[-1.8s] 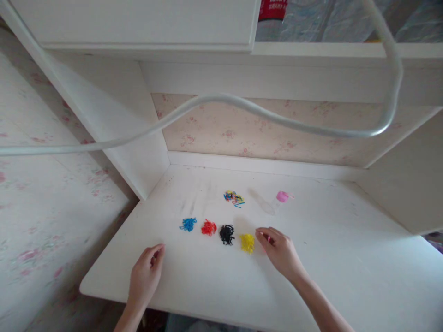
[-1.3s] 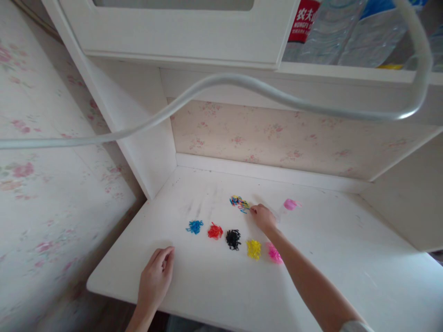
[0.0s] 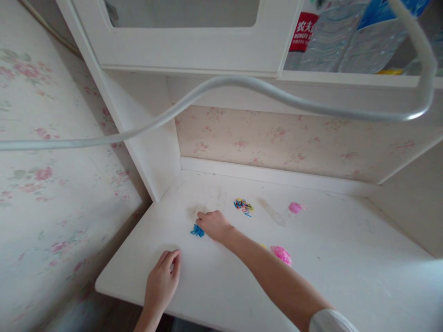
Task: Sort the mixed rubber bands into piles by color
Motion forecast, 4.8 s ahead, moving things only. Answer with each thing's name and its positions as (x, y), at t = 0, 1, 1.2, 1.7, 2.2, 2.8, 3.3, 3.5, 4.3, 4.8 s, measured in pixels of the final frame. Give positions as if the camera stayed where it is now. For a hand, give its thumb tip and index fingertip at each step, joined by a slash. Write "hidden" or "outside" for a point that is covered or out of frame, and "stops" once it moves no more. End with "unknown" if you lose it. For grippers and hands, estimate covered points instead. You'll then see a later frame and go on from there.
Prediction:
blue rubber band: hidden hidden hidden (243, 209) (242, 210) (201, 228) hidden hidden hidden hidden
blue rubber band: hidden hidden hidden hidden hidden hidden (245, 208) (246, 209) (199, 226) hidden
left hand: (180, 256)/(182, 252) (254, 218)/(246, 218) (255, 216)/(248, 213) (244, 213)/(242, 213) (243, 210)/(241, 212) (200, 226)/(200, 228) (185, 237)/(185, 237) (176, 251)/(177, 250) (178, 252)/(181, 251) (185, 252)/(186, 251)
right hand: (205, 224)/(203, 227) (298, 288)/(291, 285) (298, 289)/(291, 285) (297, 288)/(290, 284) (296, 289)/(290, 285) (277, 244)/(273, 244) (249, 213)/(246, 212) (248, 212)/(247, 213) (203, 224)/(202, 230) (255, 242)/(249, 244)

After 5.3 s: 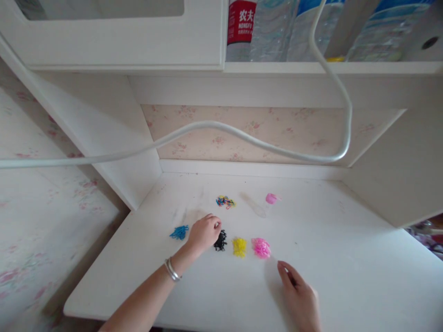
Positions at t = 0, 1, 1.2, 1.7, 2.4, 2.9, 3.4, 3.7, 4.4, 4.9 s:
red rubber band: hidden (221, 206) (204, 221) (199, 233) hidden hidden hidden hidden hidden hidden
red rubber band: hidden hidden hidden hidden hidden hidden (225, 207) (227, 206) (202, 225) (198, 241)
left hand: (219, 224)/(220, 226) (219, 209)/(219, 210) (202, 223)/(202, 226) (196, 239)/(198, 236) (167, 268)/(168, 264) (167, 269)/(170, 264) (167, 269)/(170, 264) (167, 270)/(171, 265) stops
right hand: (281, 268)/(279, 266) (280, 268)/(276, 267) (278, 267)/(275, 266) (278, 268)/(275, 267) (236, 224)/(235, 226) (218, 207)/(222, 208) (226, 207)/(227, 208) (229, 208)/(229, 209) (209, 222)/(210, 228) (204, 249)/(203, 253)

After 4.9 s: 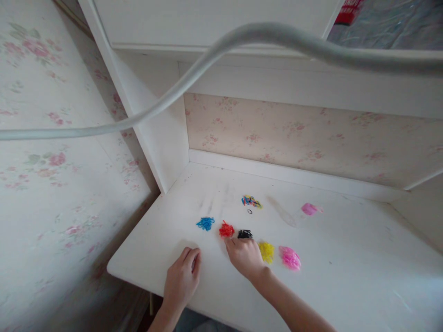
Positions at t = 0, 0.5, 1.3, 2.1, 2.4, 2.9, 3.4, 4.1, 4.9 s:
black rubber band: (250, 211) (250, 211) (250, 211) (250, 211) (250, 211) (250, 211) (250, 211) (250, 212) (249, 232)
red rubber band: hidden hidden (248, 204) (239, 202) (223, 227) (222, 235) (222, 236) hidden hidden
left hand: (198, 257)/(201, 255) (202, 254)/(204, 254) (248, 207)/(246, 208) (236, 203)/(235, 206) (221, 228)/(220, 229) (219, 237)/(217, 240) (218, 239)/(219, 239) (206, 255)/(207, 253) (210, 255)/(212, 254)
right hand: (232, 245)/(230, 248) (249, 263)/(247, 269) (292, 287)/(285, 285) (292, 288)/(285, 285) (289, 288)/(284, 287) (289, 289)/(283, 286) (289, 289)/(284, 288) (255, 217)/(252, 214) (256, 234)/(254, 240)

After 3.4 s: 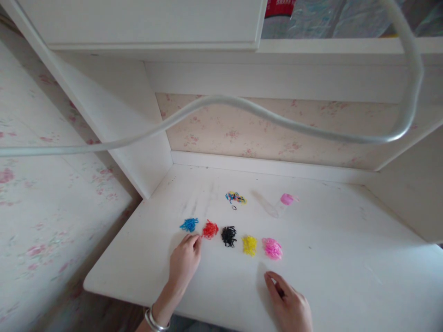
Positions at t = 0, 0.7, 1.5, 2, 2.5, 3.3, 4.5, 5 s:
black rubber band: (234, 207) (234, 209) (231, 228) (234, 237) hidden hidden hidden hidden
blue rubber band: hidden hidden hidden hidden (227, 196) (230, 199) (189, 222) hidden
left hand: (199, 239)/(201, 239) (186, 257)/(188, 254) (190, 257)/(194, 255) (191, 258)/(195, 255) (193, 256)/(197, 255) (232, 207)/(228, 207) (187, 222)/(188, 223) (177, 240)/(177, 238)
right hand: (269, 279)/(265, 278) (236, 213)/(235, 210) (236, 230)/(235, 236) (239, 239)/(240, 247) (264, 249)/(261, 251) (279, 269)/(272, 268) (276, 271)/(273, 270) (277, 266)/(275, 265)

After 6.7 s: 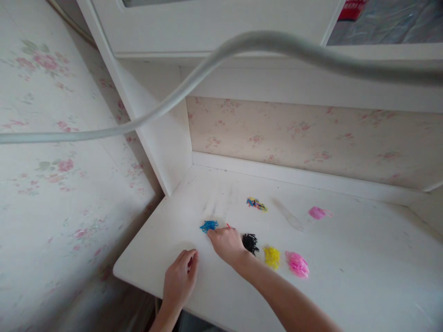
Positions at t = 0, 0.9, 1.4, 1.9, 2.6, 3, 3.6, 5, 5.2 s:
blue rubber band: hidden hidden hidden (256, 202) (250, 200) (237, 199) (207, 228) hidden hidden
left hand: (196, 256)/(199, 254) (206, 245)/(207, 237) (205, 237)/(202, 236) (243, 214)/(241, 216) (247, 203)/(244, 198) (232, 198)/(231, 200) (202, 230)/(200, 230) (198, 246)/(196, 245) (198, 245)/(197, 244)

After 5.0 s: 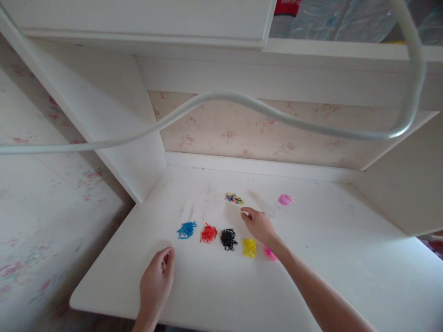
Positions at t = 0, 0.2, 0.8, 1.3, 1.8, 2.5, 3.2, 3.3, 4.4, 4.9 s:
black rubber band: hidden (232, 196) (234, 196) (232, 231) (232, 235) hidden hidden hidden hidden hidden
yellow rubber band: hidden hidden hidden hidden hidden hidden (244, 201) (241, 200) (252, 247) hidden
left hand: (173, 253)/(172, 251) (173, 252)/(173, 251) (172, 252)/(173, 250) (173, 253)/(175, 251) (174, 254)/(175, 251) (222, 235)/(223, 238) (243, 202)/(242, 203) (242, 203)/(242, 203) (256, 254)/(252, 259) (212, 261)/(212, 259)
right hand: (244, 212)/(241, 210) (234, 198)/(234, 197) (234, 197)/(235, 197) (236, 234)/(232, 231) (237, 238)/(234, 237) (288, 287)/(283, 283) (285, 283)/(277, 278) (285, 283)/(277, 278) (285, 287)/(276, 281) (283, 273)/(276, 274)

